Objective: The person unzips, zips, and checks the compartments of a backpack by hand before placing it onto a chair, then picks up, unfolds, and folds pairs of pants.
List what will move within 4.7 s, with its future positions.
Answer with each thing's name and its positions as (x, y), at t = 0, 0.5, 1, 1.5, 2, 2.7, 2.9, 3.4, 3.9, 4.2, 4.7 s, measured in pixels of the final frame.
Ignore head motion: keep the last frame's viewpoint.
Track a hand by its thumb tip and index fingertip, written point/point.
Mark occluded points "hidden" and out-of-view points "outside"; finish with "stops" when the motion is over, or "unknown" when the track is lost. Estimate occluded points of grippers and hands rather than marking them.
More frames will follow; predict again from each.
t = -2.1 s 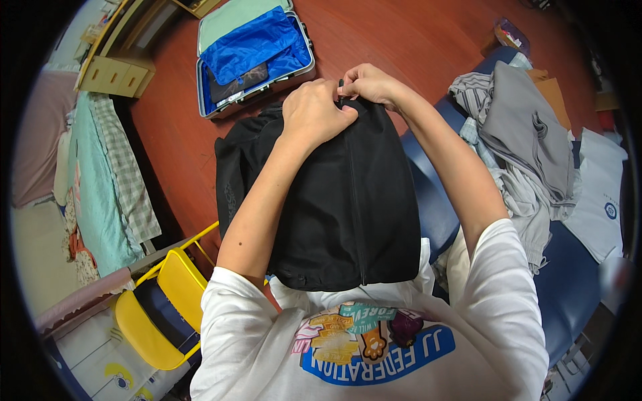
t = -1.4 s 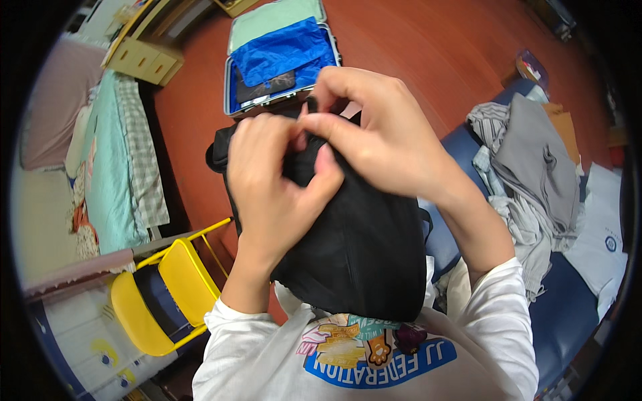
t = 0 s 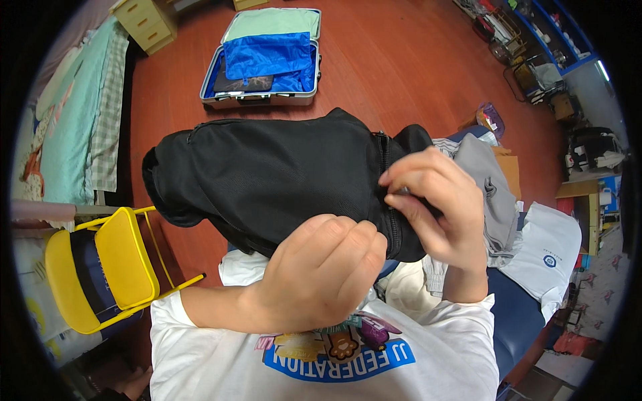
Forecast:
black backpack: (286, 180) (291, 198) (294, 209) (294, 205) (282, 164) (296, 159) (298, 159) (304, 150) (367, 205) (366, 205) (361, 205)
left hand: (365, 262)/(377, 235) (372, 291)/(384, 271) (372, 301)/(382, 290) (373, 296)/(383, 287) (375, 234)/(379, 213) (253, 201)/(220, 176) (246, 204)/(225, 186) (202, 182)/(209, 180) (244, 216)/(256, 215) (246, 221)/(246, 224) (333, 270)/(343, 245)
right hand: (392, 200)/(400, 191) (389, 140)/(401, 138) (385, 145)/(397, 153) (396, 138)/(397, 143) (422, 224)/(434, 172) (414, 166)/(412, 168) (410, 156)/(411, 162) (455, 137)/(447, 144) (492, 191)/(496, 197) (464, 196)/(484, 188) (393, 183)/(399, 174)

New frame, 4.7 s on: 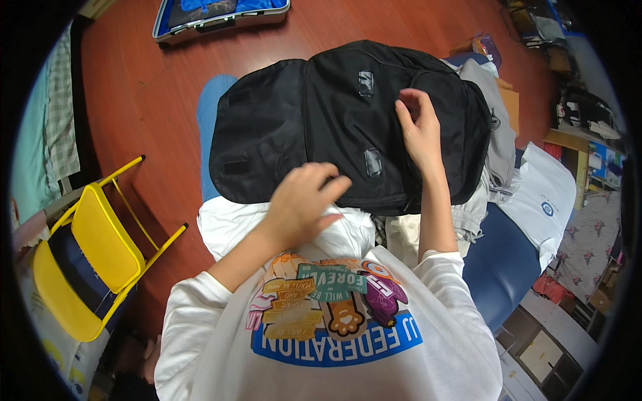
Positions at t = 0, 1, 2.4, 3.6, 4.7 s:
black backpack: (361, 130) (352, 126) (361, 128) (376, 122) (405, 122)
left hand: (333, 212)/(344, 182) (269, 170)/(264, 158) (303, 44)/(299, 43) (324, 36)/(330, 38) (379, 82)/(383, 77)
right hand: (398, 105)/(404, 95) (409, 115)/(422, 111) (374, 193)/(353, 222) (363, 99)/(386, 104) (375, 102)/(376, 107)

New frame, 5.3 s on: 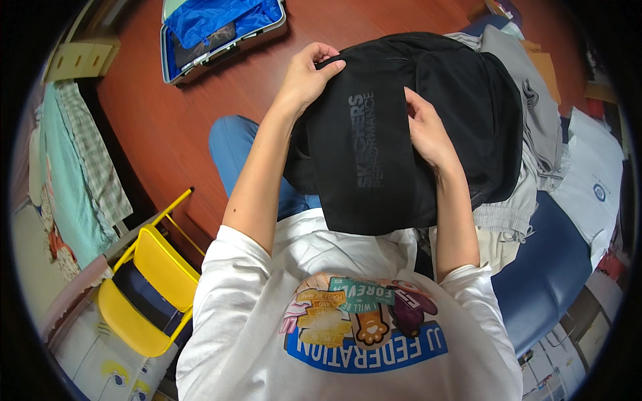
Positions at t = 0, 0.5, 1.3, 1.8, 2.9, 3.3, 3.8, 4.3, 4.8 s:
black backpack: (406, 130) (402, 131) (421, 145) (419, 140) (404, 137) (399, 139) (389, 175) (390, 203) (475, 151)
left hand: (343, 65)/(335, 58) (389, 229)/(385, 189) (384, 208)/(392, 188) (398, 231)/(404, 192) (320, 135)/(298, 105) (313, 181)/(301, 157) (362, 256)/(361, 239) (443, 321)/(448, 326) (431, 283)/(450, 233)
right hand: (388, 106)/(384, 106) (433, 179)/(441, 197) (410, 208)/(392, 227) (406, 211)/(395, 232) (422, 151)/(415, 142) (427, 111)/(430, 84) (462, 152)/(451, 148) (431, 239)/(449, 161) (611, 136)/(602, 130)

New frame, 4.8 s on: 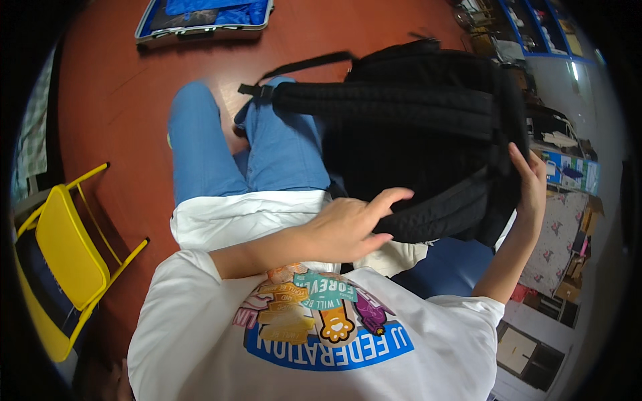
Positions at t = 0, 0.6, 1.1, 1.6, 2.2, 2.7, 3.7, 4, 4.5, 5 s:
black backpack: (421, 145) (404, 167) (405, 165) (403, 159) (493, 153) (410, 141) (417, 146) (137, 188) hidden hidden
left hand: (385, 238)/(402, 195) (355, 240)/(352, 227) (327, 189)/(325, 187) (323, 155)/(325, 143) (324, 166)/(326, 163) (379, 154)/(425, 89) (445, 187)/(459, 107) (309, 209)/(193, 83) unknown
right hand: (511, 147)/(505, 146) (442, 215)/(438, 214) (438, 218)/(434, 216) (448, 211)/(442, 211) (541, 189)/(538, 181) (446, 188)/(458, 192) (548, 114)/(539, 107) (548, 35)/outside unknown

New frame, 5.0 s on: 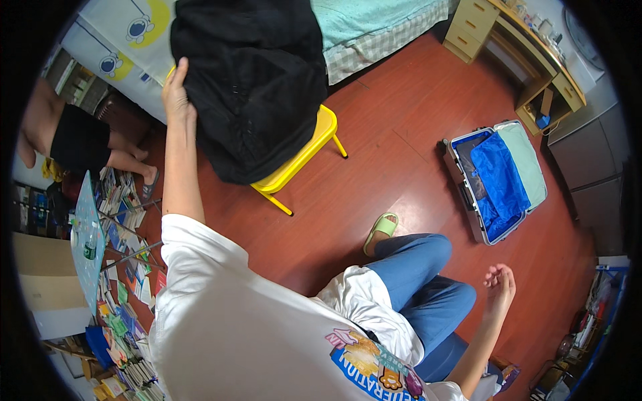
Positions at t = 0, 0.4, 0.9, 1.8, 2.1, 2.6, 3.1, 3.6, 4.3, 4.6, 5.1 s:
black backpack: (251, 85) (235, 100) (261, 96) (250, 94) stops
gray sweatpants: outside outside outside outside outside outside (472, 383) (424, 332) (392, 309) (389, 299) (490, 361)
left hand: (186, 60)/(191, 58) (201, 105)/(186, 113) (264, 127)/(264, 129) (430, 272)/(411, 275) (425, 285)/(409, 290) (456, 354)/(446, 356) (465, 349)/(458, 351) (431, 301)/(436, 307) (371, 272)/(380, 276) (362, 257)/(374, 262) (413, 185)/(418, 184)
right hand: (507, 268)/(500, 266) (474, 283)/(467, 283) (439, 344)/(435, 341) outside outside outside (438, 381)/(445, 368) (447, 341)/(444, 336) (467, 311)/(464, 306) (478, 314)/(475, 309) outside

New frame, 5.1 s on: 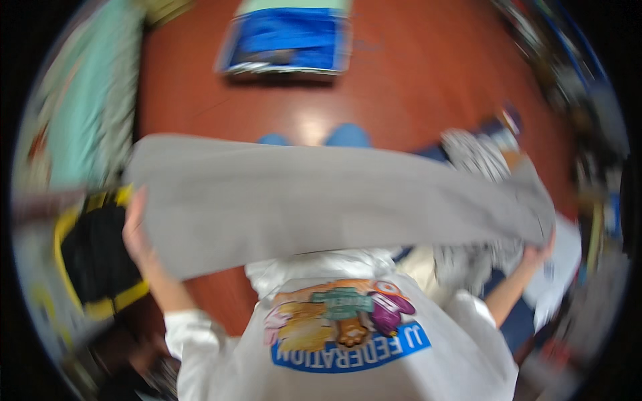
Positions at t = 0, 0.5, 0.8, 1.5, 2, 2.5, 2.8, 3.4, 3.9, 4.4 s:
gray sweatpants: (331, 200) (357, 210) (352, 211) (358, 209) (372, 207) (367, 204) (379, 204) (360, 202) (365, 199) (366, 177)
left hand: (137, 195)/(150, 179) (170, 181)/(180, 179) (134, 167)/(147, 160) (221, 186)/(219, 166) (386, 203)/(386, 197) (374, 168)/(377, 169) (367, 160)/(372, 162) (368, 158)/(369, 167) (374, 156)/(372, 167) (401, 112)/(398, 121)
right hand: (552, 230)/(546, 218) (448, 268)/(443, 265) (470, 239)/(457, 242) (420, 214)/(435, 213) (392, 205)/(404, 195) (408, 208)/(412, 209) (450, 229)/(448, 228) (424, 189)/(432, 187) (428, 219)/(431, 217) (424, 165)/(411, 166)

